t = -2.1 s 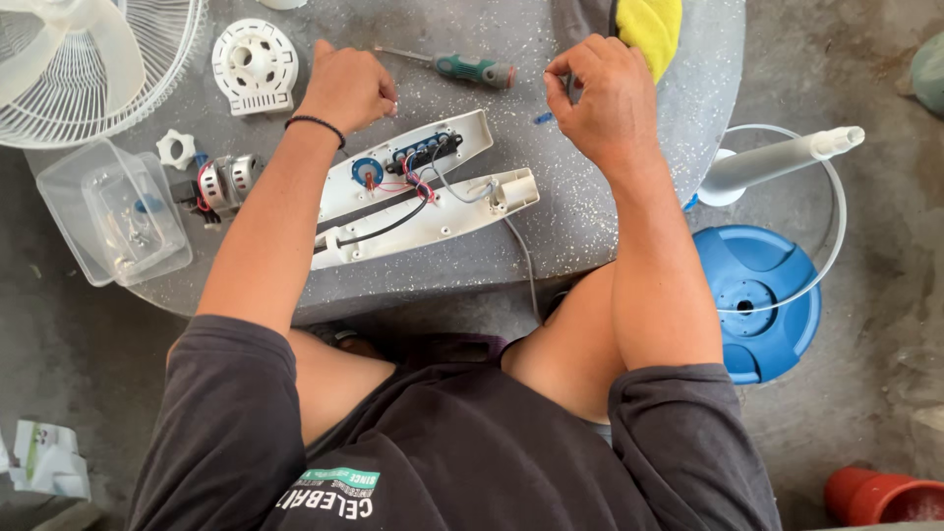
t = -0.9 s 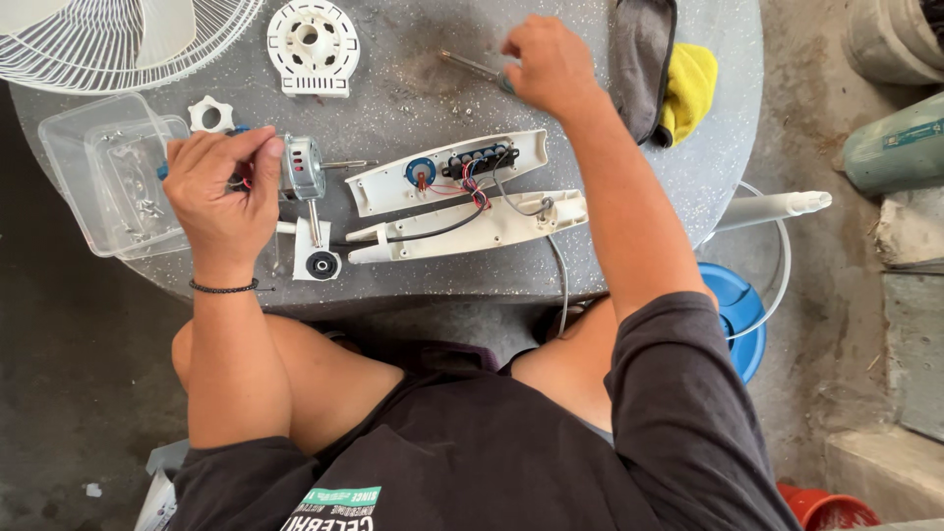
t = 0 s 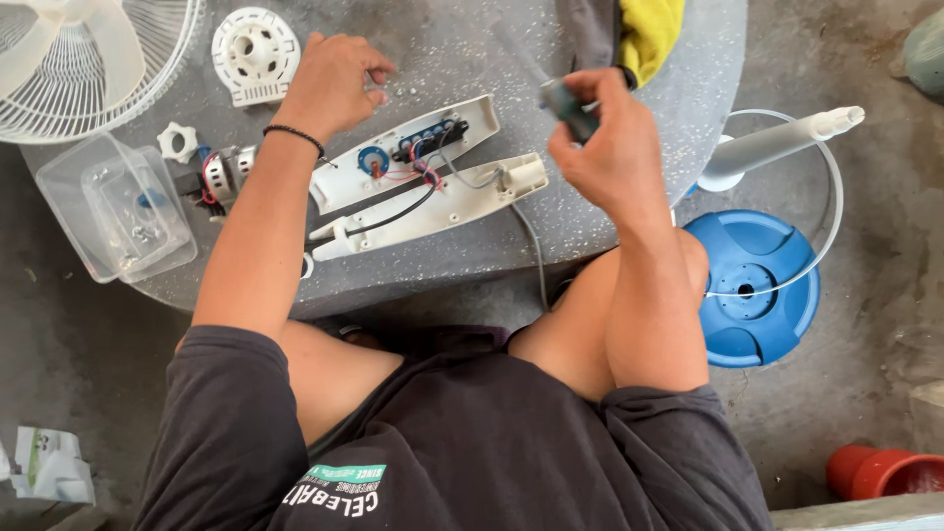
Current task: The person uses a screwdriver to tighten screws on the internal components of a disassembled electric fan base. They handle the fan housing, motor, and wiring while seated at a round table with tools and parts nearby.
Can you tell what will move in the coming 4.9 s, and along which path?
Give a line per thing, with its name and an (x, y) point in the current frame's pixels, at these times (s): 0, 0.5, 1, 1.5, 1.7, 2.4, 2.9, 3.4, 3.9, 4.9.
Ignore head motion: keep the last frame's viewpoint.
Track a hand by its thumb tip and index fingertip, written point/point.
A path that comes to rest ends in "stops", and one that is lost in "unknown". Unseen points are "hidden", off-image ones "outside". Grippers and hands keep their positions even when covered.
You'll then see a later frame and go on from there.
green-handled screwdriver: (555, 94) (533, 114) (489, 131) (481, 132) (481, 133) (464, 145) (549, 138) (530, 174) (480, 192) (416, 199)
small metal screw: hidden hidden (388, 85) (385, 90) (383, 90) (372, 107) (454, 73) (456, 129) (413, 164) (373, 171)
left hand: (381, 95)/(389, 75) (408, 92)/(405, 91) (378, 95)/(386, 83) (378, 100)/(383, 88) (377, 99)/(383, 87) (368, 116)/(368, 108) (390, 183)/(385, 164) (392, 176)/(390, 155) (394, 172)/(388, 161) (399, 167)/(384, 167)
right hand: (564, 121)/(572, 80) (547, 134)/(546, 101) (509, 156)/(506, 113) (503, 160)/(497, 119) (502, 160)/(496, 118) (486, 170)/(479, 131) (564, 169)/(572, 130) (546, 200)/(551, 168) (498, 213)/(501, 182) (430, 220)/(424, 196)

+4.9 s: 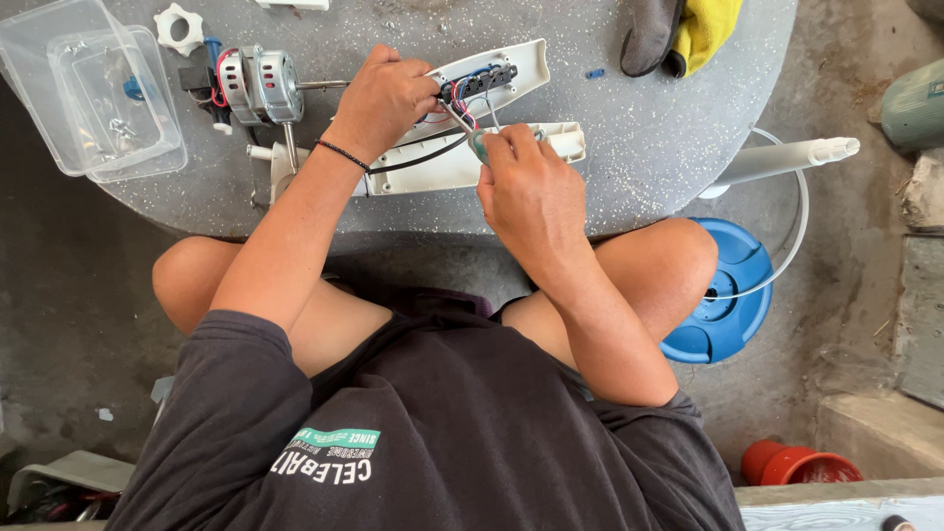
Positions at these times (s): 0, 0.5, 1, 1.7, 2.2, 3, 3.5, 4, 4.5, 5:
green-handled screwdriver: (478, 142) (471, 136) (457, 122) (459, 121) (461, 131) (466, 129) (466, 130) (460, 127) (468, 118) (466, 126)
white fan housing half with switches and blue timer: (447, 91) (448, 90) (448, 87) (447, 85) (448, 82) (448, 82) (445, 85) (445, 84) (441, 74) (439, 74)
left hand: (441, 106)/(425, 102) (437, 107)/(430, 101) (441, 100)/(434, 96) (444, 102)/(436, 96) (441, 101)/(435, 91) (440, 99)/(435, 89) (438, 99)/(433, 92) (438, 98)/(433, 91) (428, 86)/(423, 83) (431, 87)/(422, 83)
right hand: (486, 167)/(488, 140) (485, 171)/(484, 147) (469, 174)/(466, 145) (443, 157)/(455, 124) (444, 159)/(472, 137) (453, 156)/(489, 131) (461, 165)/(497, 137) (452, 152)/(468, 127) (466, 146)/(497, 131) (468, 156)/(504, 157)

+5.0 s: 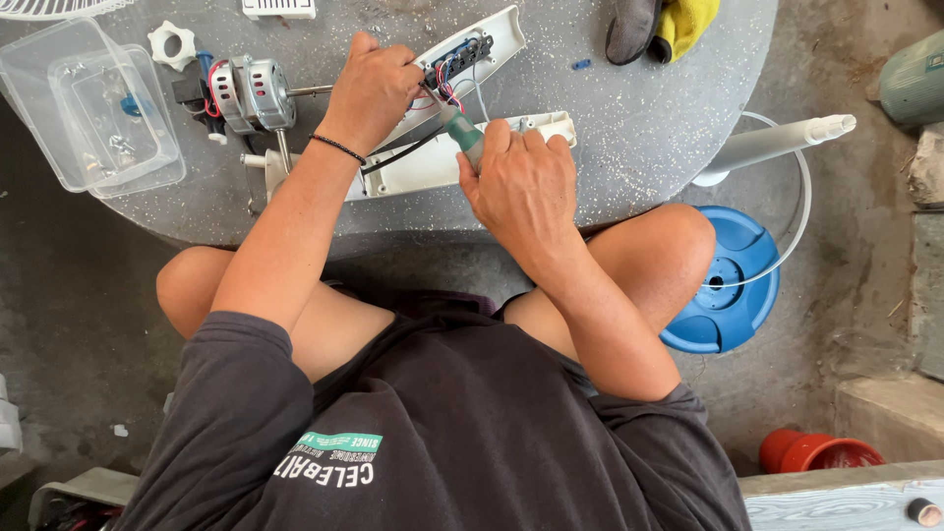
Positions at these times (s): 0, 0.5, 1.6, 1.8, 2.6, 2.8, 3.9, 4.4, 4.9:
green-handled screwdriver: (459, 127) (454, 122) (593, 94) (620, 78) (556, 16) (561, 28) (593, 99) (593, 99) (605, 83)
left hand: (424, 91)/(414, 88) (421, 89)/(415, 87) (414, 98)/(406, 89) (393, 79)/(390, 61) (416, 88)/(411, 26) (427, 90)/(415, 41) (441, 90)/(438, 60) (120, 41)/(121, 23) (68, 111)/(40, 82)
right hand: (461, 156)/(497, 155) (457, 159)/(482, 142) (615, 109)/(648, 135) (644, 94)/(662, 107) (552, 61)/(565, 28) (522, 56)/outside (514, 50)/(524, 34) (587, 67)/(602, 31) (598, 118)/(621, 100)

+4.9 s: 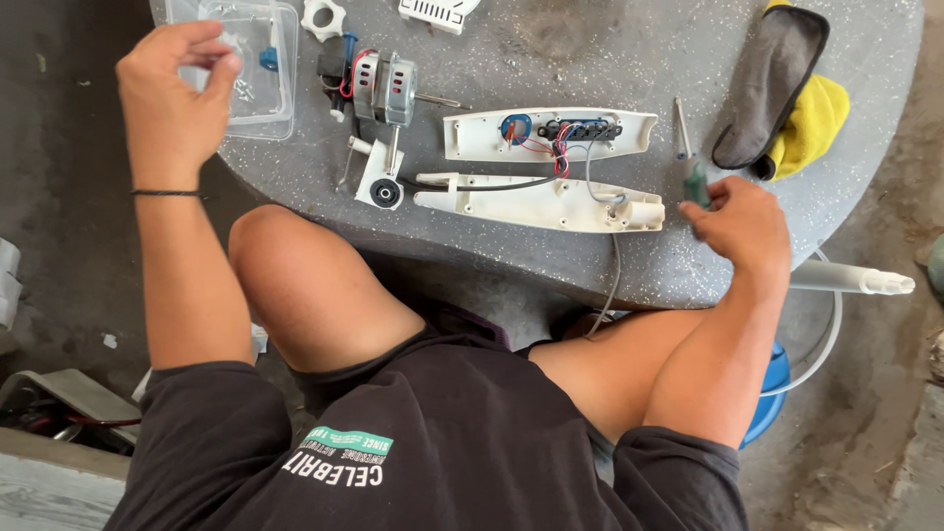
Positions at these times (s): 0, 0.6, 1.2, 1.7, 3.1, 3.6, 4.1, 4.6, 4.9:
green-handled screwdriver: (693, 174) (760, 118) (719, 125) (696, 126) (669, 118) (677, 115) (729, 150) (668, 179) (660, 177)
small metal screw: hidden hidden (545, 85) hidden (611, 38) (619, 51) (683, 88) (669, 141) (662, 138)
left hand: (227, 65)/(217, 35) (548, 72)/(559, 57) (539, 79)/(553, 79) (542, 86)/(548, 86) (599, 28)/(603, 37) (603, 47)/(606, 44) (587, 109)/(586, 32) (600, 133)/(595, 100) (601, 134)/(592, 114)
right hand: (685, 208)/(710, 197) (771, 151)/(789, 147) (743, 155)/(761, 147) (721, 157)/(742, 144) (698, 158)/(733, 135) (709, 157)/(741, 142) (767, 202)/(800, 193) (702, 216)/(727, 204) (689, 216)/(714, 202)

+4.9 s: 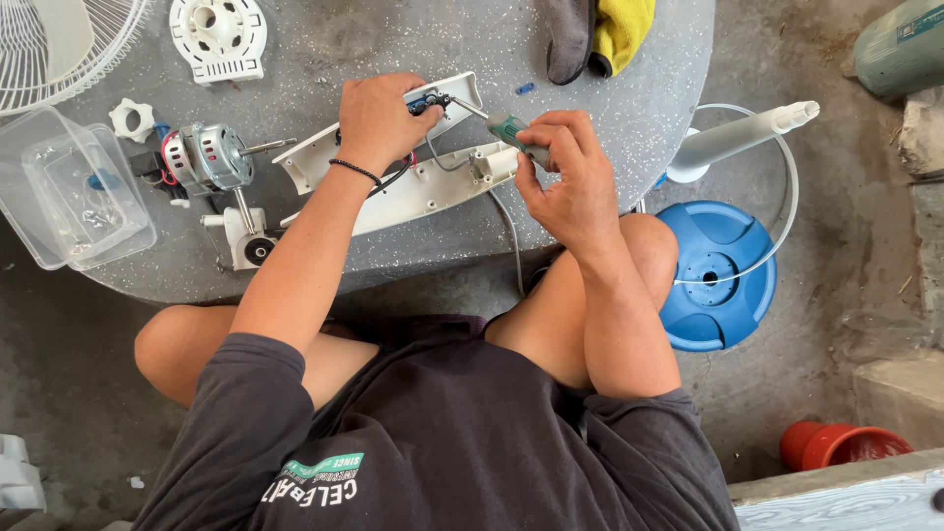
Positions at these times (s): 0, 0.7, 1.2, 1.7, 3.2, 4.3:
green-handled screwdriver: (503, 127) (494, 130) (487, 136) (481, 137) (479, 133) (489, 136)
right hand: (520, 157)/(526, 136) (508, 160)/(506, 141) (490, 154)/(509, 136) (477, 158)/(498, 140) (485, 164)/(492, 144) (487, 152)/(514, 138)

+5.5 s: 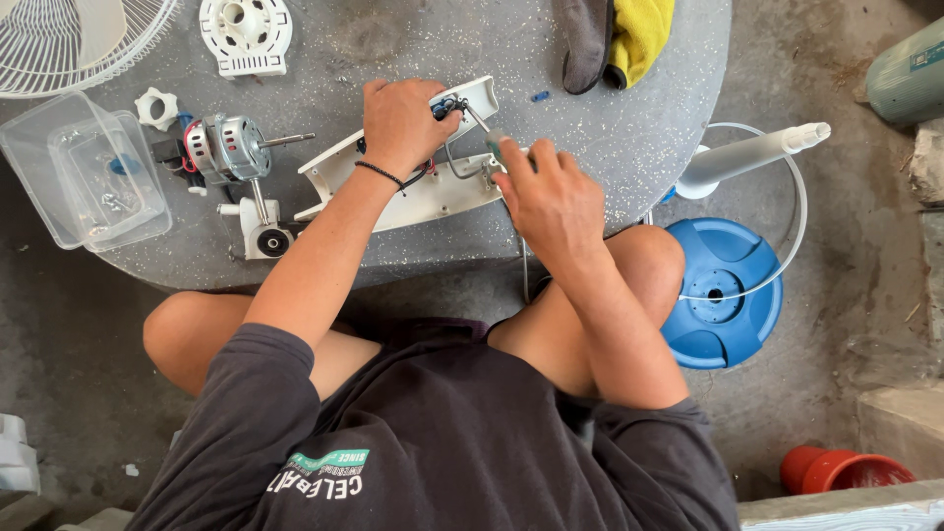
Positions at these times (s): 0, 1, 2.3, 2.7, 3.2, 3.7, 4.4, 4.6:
green-handled screwdriver: (494, 143) (493, 141) (503, 143) (499, 143) (499, 152) (492, 146) (570, 134) (561, 129)
left hand: (459, 115)/(445, 102) (459, 111)/(446, 97) (460, 111)/(445, 99) (459, 112)/(444, 102) (459, 109)/(441, 91) (457, 115)/(436, 99) (342, 130)/(321, 90) (344, 169)/(328, 125)
right hand: (497, 179)/(510, 148) (500, 172)/(510, 142) (509, 176)/(512, 170) (513, 180)/(496, 157) (506, 184)/(489, 167) (496, 177)/(491, 163) (576, 181)/(567, 165) (563, 192)/(554, 164)

